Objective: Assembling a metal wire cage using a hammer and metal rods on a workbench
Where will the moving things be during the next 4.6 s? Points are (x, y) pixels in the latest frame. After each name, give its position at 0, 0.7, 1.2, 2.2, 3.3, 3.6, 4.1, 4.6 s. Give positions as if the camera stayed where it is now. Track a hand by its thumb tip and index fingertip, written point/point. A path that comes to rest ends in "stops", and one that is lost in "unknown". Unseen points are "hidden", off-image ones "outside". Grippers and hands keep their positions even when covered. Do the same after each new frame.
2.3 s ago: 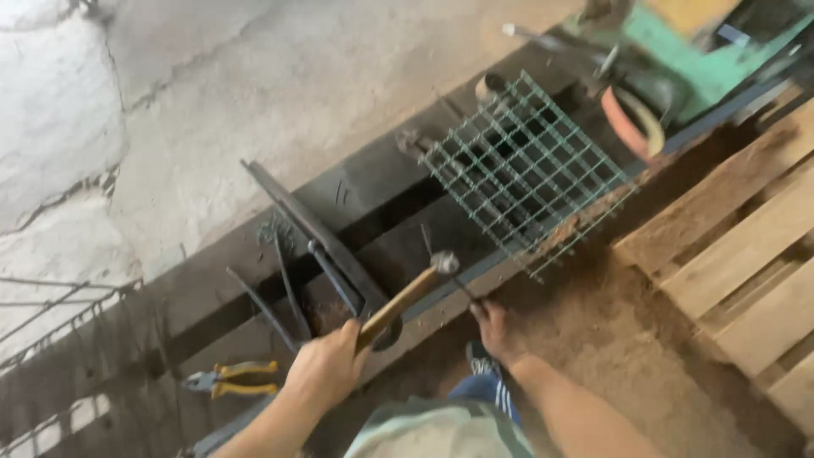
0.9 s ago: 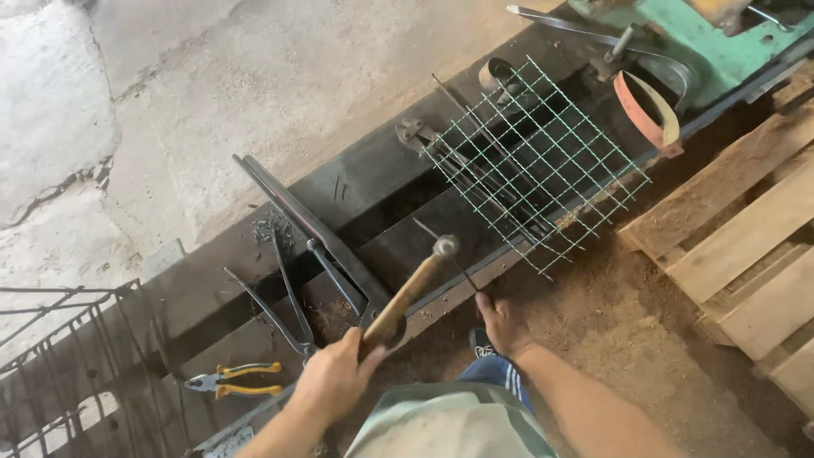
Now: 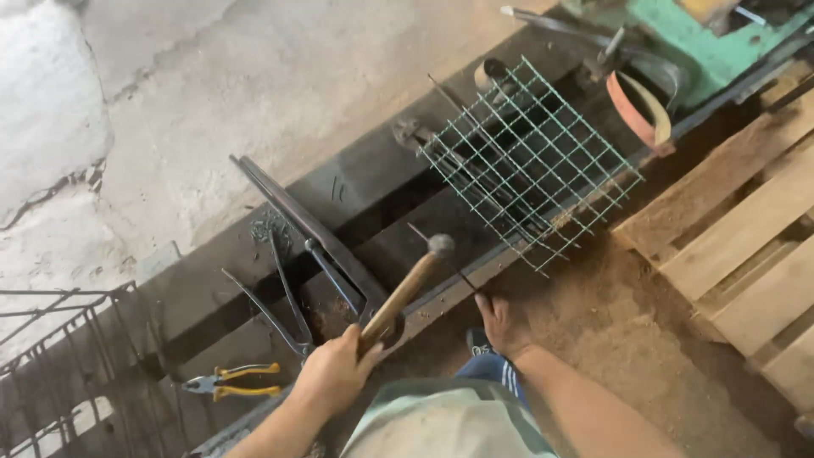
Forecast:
ball-peen hammer with wooden handle: (402, 294) (406, 294) (403, 293) (397, 284) (388, 283) (395, 296) (427, 303) (455, 295)
short thin metal rod: (446, 261) (446, 270) (445, 255) (447, 258) (456, 257) (457, 252) stops
left hand: (381, 346)/(356, 355) (386, 364)/(365, 364) (382, 346)/(362, 350) (376, 347)/(360, 340) (374, 347)/(348, 352) (377, 351)/(354, 358) (422, 367)/(406, 359) (452, 362)/(435, 354)
right hand: (490, 312)/(479, 296) (476, 306)/(480, 320) (475, 292)/(484, 319) (481, 294)/(494, 319) (506, 309)/(489, 290) (500, 293)/(494, 288) (508, 295)/(511, 306) (510, 300)/(506, 301)

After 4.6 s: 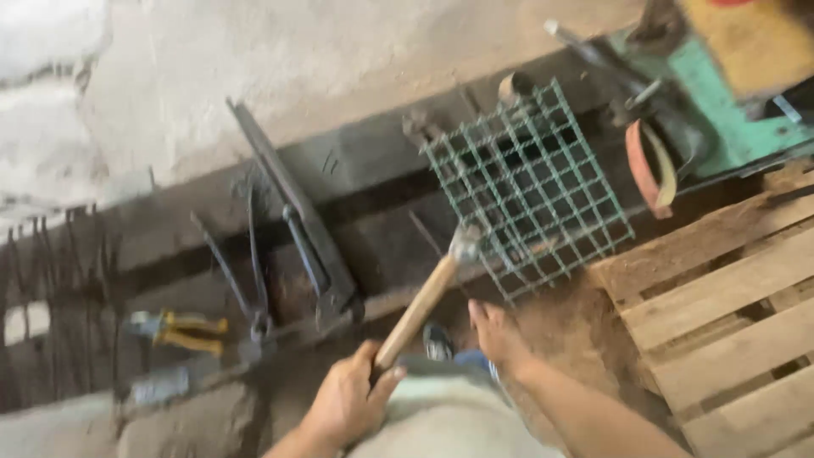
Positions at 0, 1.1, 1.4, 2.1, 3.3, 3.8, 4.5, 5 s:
ball-peen hammer with wooden handle: (421, 305) (399, 310) (414, 314) (401, 305) (416, 303) (366, 318) (394, 309) (393, 309)
short thin metal rod: (440, 254) (445, 261) (444, 264) (442, 265) (440, 262) (433, 260) (417, 247) (419, 245)
left hand: (400, 371)/(387, 357) (387, 372)/(373, 374) (399, 377)/(383, 376) (388, 378)/(376, 373) (391, 372)/(383, 364) (361, 380)/(352, 388) (377, 363)/(365, 367) (380, 361)/(361, 368)
right hand: (475, 318)/(470, 317) (475, 304)/(477, 332) (474, 308)/(476, 338) (473, 308)/(477, 337) (473, 309)/(475, 341) (466, 315)/(454, 326) (447, 300)/(438, 309) (449, 297)/(439, 310)

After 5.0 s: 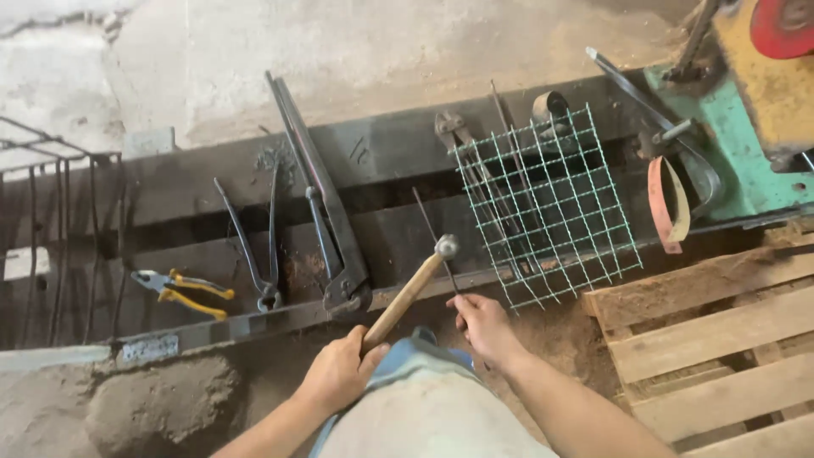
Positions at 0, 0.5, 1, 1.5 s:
left hand: (386, 347)/(365, 352) (385, 358)/(369, 363) (372, 358)/(367, 358) (390, 344)/(382, 341)

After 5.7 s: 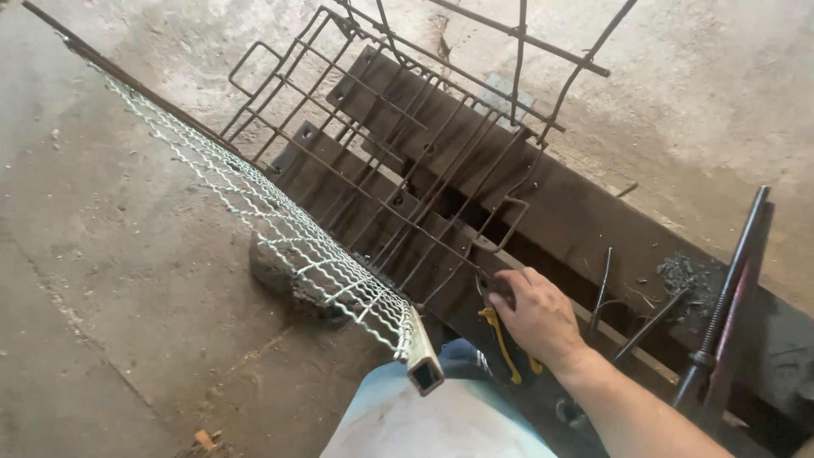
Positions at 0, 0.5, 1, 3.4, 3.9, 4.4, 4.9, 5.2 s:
short thin metal rod: (441, 243) (440, 267) (572, 329) outside outside (471, 289) (426, 257) (418, 246)
yellow-handled pliers: (500, 331) (500, 331) (500, 331) (748, 431) (741, 438) stops
right hand: (492, 299)/(499, 277) (500, 329)/(500, 320) (505, 429)/(487, 443) outside outside (533, 364)/(528, 350) (472, 296)/(474, 290) (463, 288)/(466, 281)

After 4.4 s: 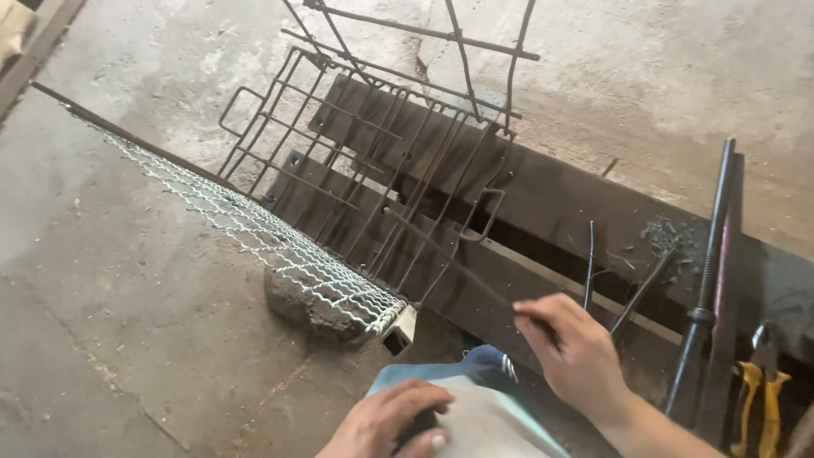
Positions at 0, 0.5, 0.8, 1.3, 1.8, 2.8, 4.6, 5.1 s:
short thin metal rod: (454, 263) (418, 248) (410, 239) (410, 237) (406, 237) (394, 233) hidden hidden
left hand: (446, 437)/(450, 397) (362, 417)/(365, 396) (355, 418)/(359, 397) (354, 417)/(358, 395) (351, 417)/(354, 396) (347, 414)/(354, 393) unknown
right hand: (520, 323)/(515, 311) (465, 278)/(467, 273) (457, 272)/(459, 266) (451, 269)/(456, 261) (448, 265)/(452, 260) (450, 267)/(436, 248) (456, 270)/(430, 252) (483, 254)/(477, 222)

